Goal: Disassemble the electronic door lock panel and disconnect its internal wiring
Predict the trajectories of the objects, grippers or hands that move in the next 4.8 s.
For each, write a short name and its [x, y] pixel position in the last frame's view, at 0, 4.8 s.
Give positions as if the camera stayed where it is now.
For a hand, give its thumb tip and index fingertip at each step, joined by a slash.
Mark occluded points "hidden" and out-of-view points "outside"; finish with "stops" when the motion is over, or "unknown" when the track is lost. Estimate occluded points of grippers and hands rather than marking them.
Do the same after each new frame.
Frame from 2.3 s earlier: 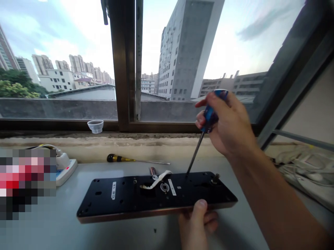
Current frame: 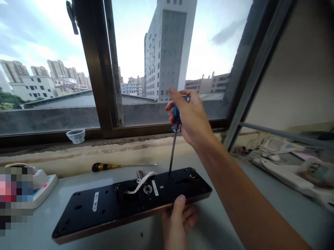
blue-handled screwdriver: [176, 125] [286, 226]
right hand: [169, 91]/[176, 97] outside/[298, 214]

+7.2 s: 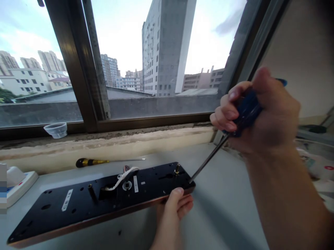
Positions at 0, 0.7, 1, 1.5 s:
blue-handled screwdriver: [232, 131] [207, 123] [214, 129] [215, 122]
right hand: [261, 66]/[241, 98] [218, 78]/[208, 87] [218, 78]/[215, 84] [231, 72]/[217, 82]

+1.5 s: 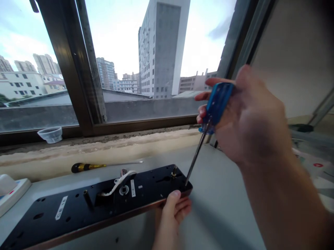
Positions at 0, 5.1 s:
blue-handled screwdriver: [208, 125] [236, 203]
black door lock panel: [112, 203] [98, 214]
right hand: [219, 78]/[208, 86] [324, 136]/[289, 178]

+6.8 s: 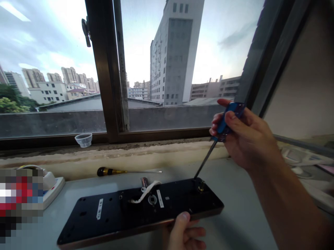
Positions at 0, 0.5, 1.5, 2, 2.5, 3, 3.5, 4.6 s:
blue-handled screwdriver: [220, 135] [220, 136] [215, 135] [223, 133] [235, 130] [244, 128] [253, 127] [249, 129]
left hand: [184, 210]/[188, 213] [184, 209]/[189, 213] [184, 210]/[190, 214] [183, 207]/[196, 218] [196, 199]/[202, 198] [195, 177]/[197, 175] [194, 175]/[196, 173] [191, 177]/[197, 181]
right hand: [224, 113]/[219, 101] [228, 112]/[223, 101] [218, 112]/[220, 111] [241, 106]/[229, 108] [264, 104]/[246, 105] [279, 105]/[258, 105] [291, 102]/[270, 103] [282, 103]/[263, 104]

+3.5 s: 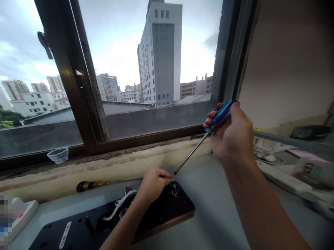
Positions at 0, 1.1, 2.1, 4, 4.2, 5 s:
blue-handled screwdriver: [211, 128] [208, 130] [189, 138] [186, 139] [185, 139] [189, 140]
left hand: [169, 180]/[173, 178] [166, 183]/[172, 186] [169, 186]/[174, 185] unknown
right hand: [236, 104]/[220, 106] [229, 105]/[216, 107] [197, 104]/[185, 113] [200, 111]/[185, 114] [198, 112]/[184, 115] [207, 109]/[185, 113]

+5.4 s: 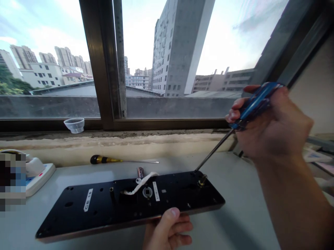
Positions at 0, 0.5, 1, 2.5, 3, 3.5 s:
blue-handled screwdriver: [236, 126] [235, 125] [221, 128] [231, 124] [222, 123] [222, 122]
right hand: [280, 89]/[248, 91] [274, 90]/[247, 92] [251, 95]/[228, 97] [242, 81]/[249, 84] [247, 78]/[231, 87] [248, 76]/[230, 86]

